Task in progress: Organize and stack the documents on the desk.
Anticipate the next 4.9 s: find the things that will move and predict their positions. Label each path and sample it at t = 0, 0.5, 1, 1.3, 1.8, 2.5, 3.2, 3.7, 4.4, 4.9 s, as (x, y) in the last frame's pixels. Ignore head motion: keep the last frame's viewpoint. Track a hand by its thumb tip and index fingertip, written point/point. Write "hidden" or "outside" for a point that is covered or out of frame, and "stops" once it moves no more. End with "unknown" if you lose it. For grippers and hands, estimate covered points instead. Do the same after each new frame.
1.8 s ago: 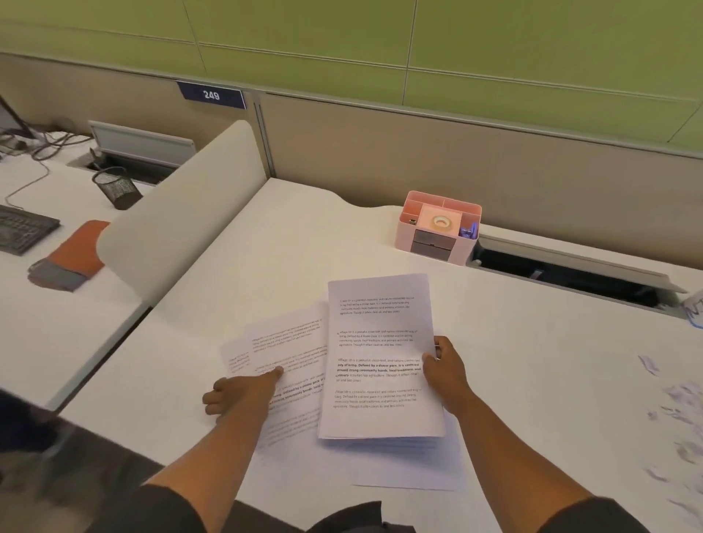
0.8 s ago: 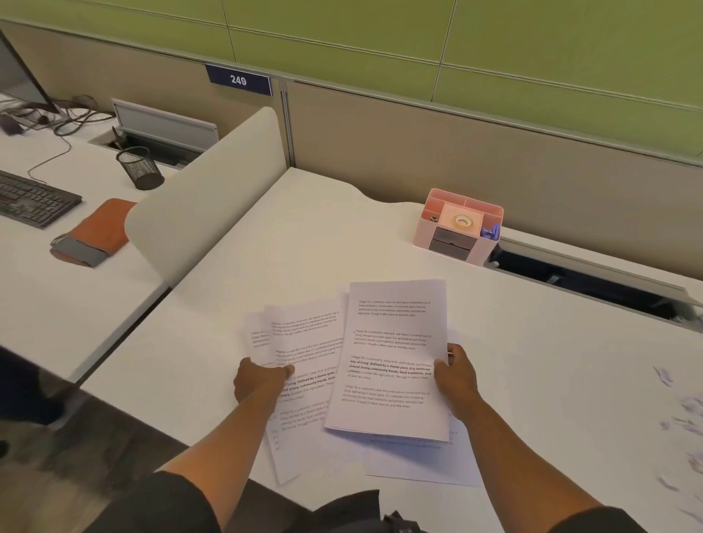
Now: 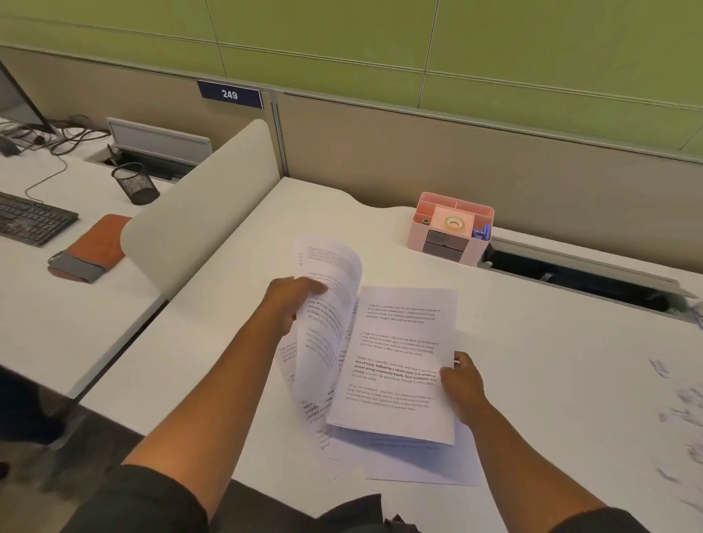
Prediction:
stack of printed papers: (399, 364) (399, 424) (417, 355) (447, 347) (513, 315) (488, 327) (474, 364) stops
loose printed sheets: (325, 324) (395, 325) (414, 342) hidden hidden hidden hidden hidden hidden hidden
loose printed sheets: (423, 462) (423, 462) (423, 462) (423, 462) (423, 462) (423, 462) (420, 408) (410, 396) (444, 308) (515, 328)
left hand: (328, 291)/(322, 288) (369, 295)/(367, 295) (397, 321)/(385, 317) (424, 317)/(419, 311) (486, 295)/(478, 280) (455, 308)/(451, 302) (399, 368)/(340, 344) (394, 387)/(360, 362) (423, 303)/(421, 304) (453, 309)/(449, 299)
right hand: (444, 373)/(443, 355) (439, 357)/(439, 348) (461, 355)/(460, 341) (508, 341)/(493, 340) (544, 336)/(555, 325) (535, 347)/(538, 338) (519, 377)/(515, 363) (515, 378)/(513, 364) (523, 386)/(519, 367) unknown

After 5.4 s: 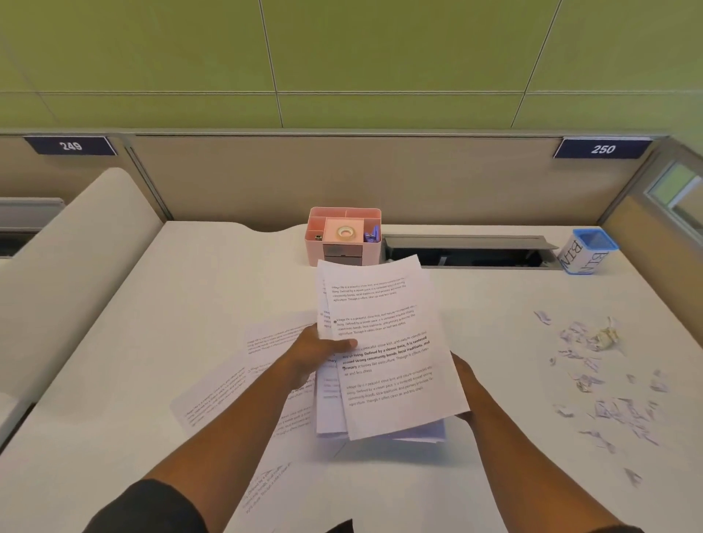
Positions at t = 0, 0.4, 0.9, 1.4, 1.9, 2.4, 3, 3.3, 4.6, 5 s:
stack of printed papers: (381, 368) (380, 324) (390, 310) (395, 312) (393, 316) (389, 331) (364, 359) (349, 362) (346, 357) (346, 354)
loose printed sheets: (384, 347) (382, 320) hidden hidden hidden hidden hidden hidden hidden hidden
loose printed sheets: (258, 396) (258, 396) (258, 396) (258, 396) (258, 396) (258, 396) (258, 396) (258, 396) (142, 433) (138, 432)
left hand: (359, 347)/(354, 330) (353, 318)/(348, 303) (368, 307)/(355, 288) (367, 308)/(360, 295) (359, 322)/(355, 307) (351, 330)/(347, 316) (322, 372)/(313, 353) (294, 379)/(287, 369) (250, 407)/(229, 378) (258, 407)/(231, 392)
right hand: (424, 346)/(415, 356) (419, 315)/(416, 310) (421, 309)/(437, 299) (433, 318)/(443, 309) (435, 332)/(438, 325) (432, 344)/(436, 333) (406, 369)/(409, 354) (398, 374)/(396, 359) (374, 373)/(381, 360) (373, 372)/(379, 359)

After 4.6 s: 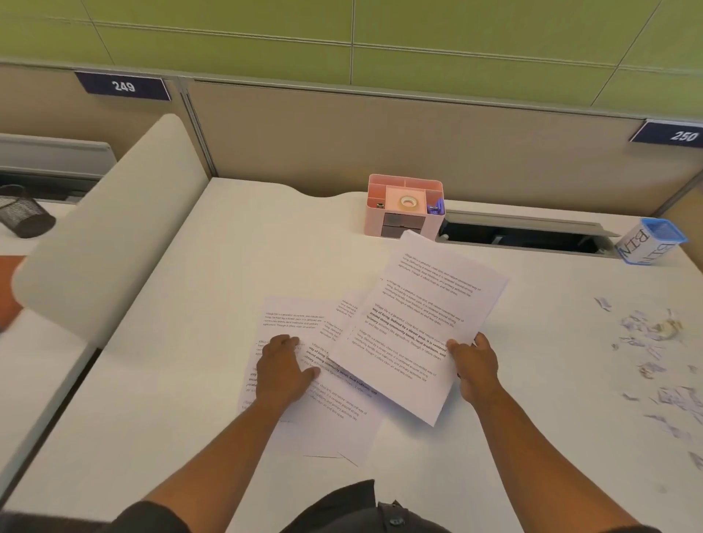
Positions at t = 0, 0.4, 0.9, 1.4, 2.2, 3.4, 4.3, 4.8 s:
stack of printed papers: (418, 326) (418, 323) (398, 328) (397, 331) (423, 384) (444, 288) (441, 282) (441, 289)
loose printed sheets: (311, 376) (309, 375) (300, 367) (298, 386) (526, 333) hidden hidden hidden
left hand: (320, 367)/(295, 338) (328, 368)/(298, 352) (287, 365)/(263, 364) (286, 377)/(258, 369) (413, 282)/(408, 283) (418, 282)/(410, 273) (417, 283)/(412, 271) (414, 288)/(408, 279)
right hand: (449, 344)/(455, 331) (448, 342)/(453, 330) (429, 341)/(433, 327) (434, 344)/(436, 328) (462, 347)/(463, 333) (484, 286)/(487, 276) (479, 290)/(489, 277) (480, 297)/(485, 286)

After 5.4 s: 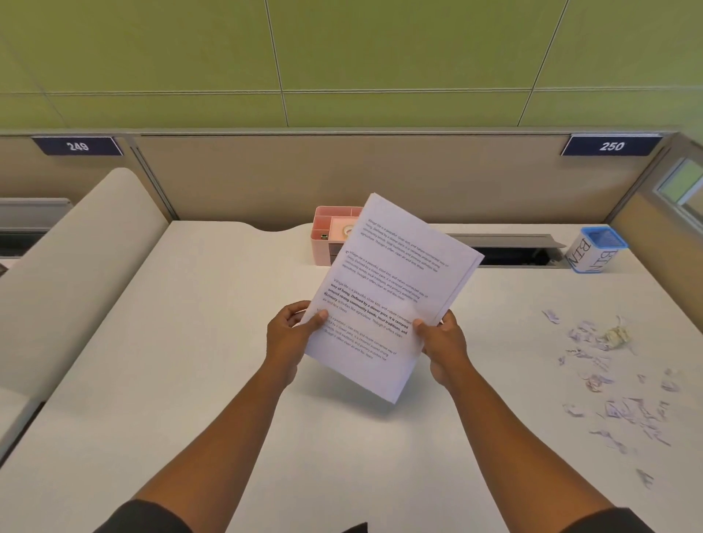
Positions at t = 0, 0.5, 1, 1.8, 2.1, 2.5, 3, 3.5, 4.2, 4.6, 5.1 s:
stack of printed papers: (387, 298) (382, 298) (370, 311) (355, 329) (356, 328) (358, 331) (347, 337) (349, 324) (373, 302) (356, 304) (353, 317)
left hand: (325, 311)/(312, 304) (338, 316)/(330, 305) (325, 315)/(318, 308) (309, 324)/(300, 315) (310, 326)/(300, 317) (312, 339)/(302, 325) (303, 338)/(300, 331) (307, 332)/(307, 323) (310, 325)/(298, 317) (320, 327)/(315, 311) (318, 338)/(313, 323)
right hand: (415, 323)/(424, 310) (407, 332)/(416, 314) (419, 336)/(436, 326) (412, 345)/(418, 329) (412, 343)/(418, 327) (414, 352)/(419, 333) (414, 345)/(420, 338) (412, 326)/(415, 316) (397, 330)/(402, 312) (394, 314)/(394, 303) (398, 335)/(395, 319)

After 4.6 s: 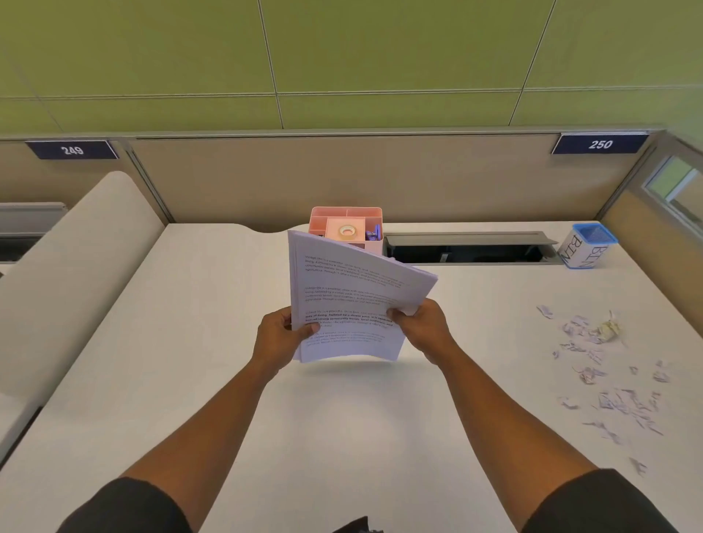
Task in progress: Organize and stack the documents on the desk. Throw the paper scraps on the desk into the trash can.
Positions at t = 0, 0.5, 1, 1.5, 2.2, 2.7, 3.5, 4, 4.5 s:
stack of printed papers: (353, 302) (351, 315) (334, 327) (277, 348) (227, 364) stops
left hand: (318, 326)/(313, 309) (316, 337)/(310, 322) (287, 324)/(292, 325) (226, 340)/(229, 337) (178, 355)/(180, 353) (180, 359)/(177, 355) (251, 357)/(243, 342) (353, 359)/(349, 341) (477, 356)/(468, 338)
right hand: (390, 310)/(390, 300) (395, 332)/(392, 316) (373, 341)/(373, 322) (316, 348)/(311, 341) (265, 360)/(264, 354) (266, 365)/(266, 359) (335, 369)/(328, 370) (422, 379)/(425, 367) (538, 364)/(538, 355)

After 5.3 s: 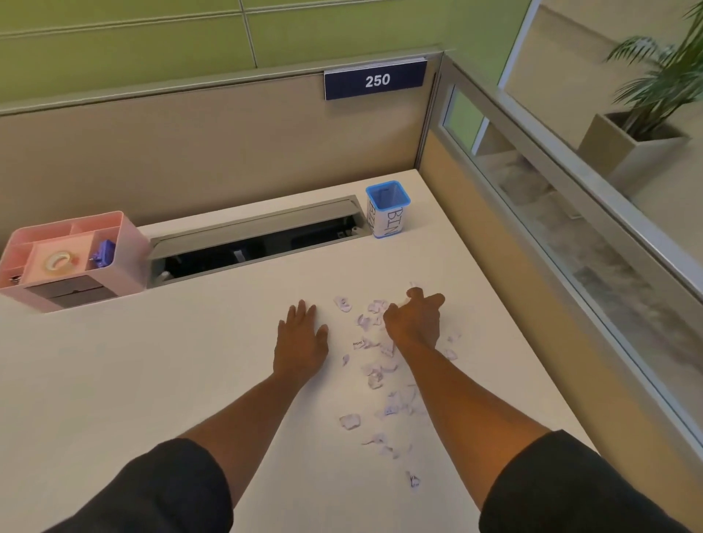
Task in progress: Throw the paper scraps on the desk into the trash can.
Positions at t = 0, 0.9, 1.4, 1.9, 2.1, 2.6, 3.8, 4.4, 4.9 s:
crumpled yellowish paper ball: hidden (387, 230) (392, 178) hidden hidden hidden hidden hidden hidden
pinch of small paper scraps: (377, 308) (377, 308) (377, 308) (377, 308) (377, 308) (377, 308) (373, 312) (370, 308) (374, 283)
right hand: (395, 305)/(411, 295) (379, 233)/(394, 216) (390, 184)/(400, 173) (383, 198)/(398, 191) (393, 233)/(401, 229) (387, 285)/(402, 289) (372, 323)/(366, 311) (384, 306)/(374, 307) (382, 277)/(374, 274)

